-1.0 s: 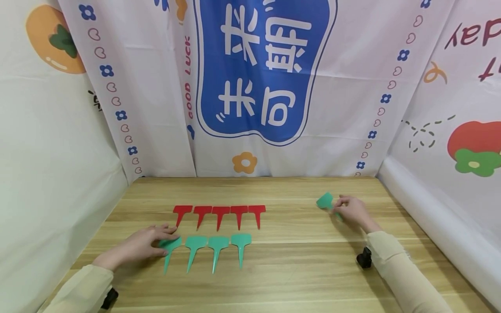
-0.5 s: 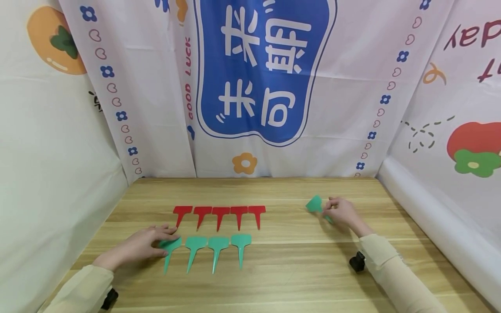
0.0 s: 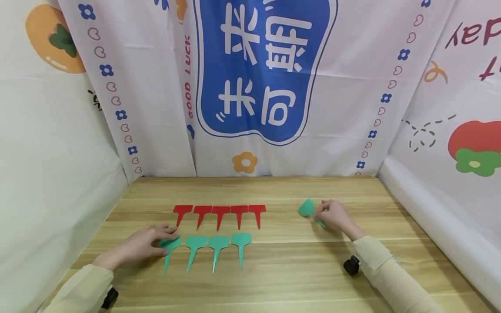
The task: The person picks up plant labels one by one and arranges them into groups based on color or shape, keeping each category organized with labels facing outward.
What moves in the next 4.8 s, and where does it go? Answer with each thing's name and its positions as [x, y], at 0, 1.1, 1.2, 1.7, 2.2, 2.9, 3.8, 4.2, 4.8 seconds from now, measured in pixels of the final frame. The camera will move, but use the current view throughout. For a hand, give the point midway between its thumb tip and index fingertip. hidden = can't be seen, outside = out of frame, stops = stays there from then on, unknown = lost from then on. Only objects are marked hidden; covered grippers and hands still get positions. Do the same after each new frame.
green T-shaped plant label: [308, 210] [291, 222] [289, 222] [284, 228] [276, 232] [268, 235] [263, 238] stops
right hand: [308, 216] [292, 227] [291, 228] [286, 234] [281, 238] [268, 243] [263, 248] [262, 248] [265, 243]

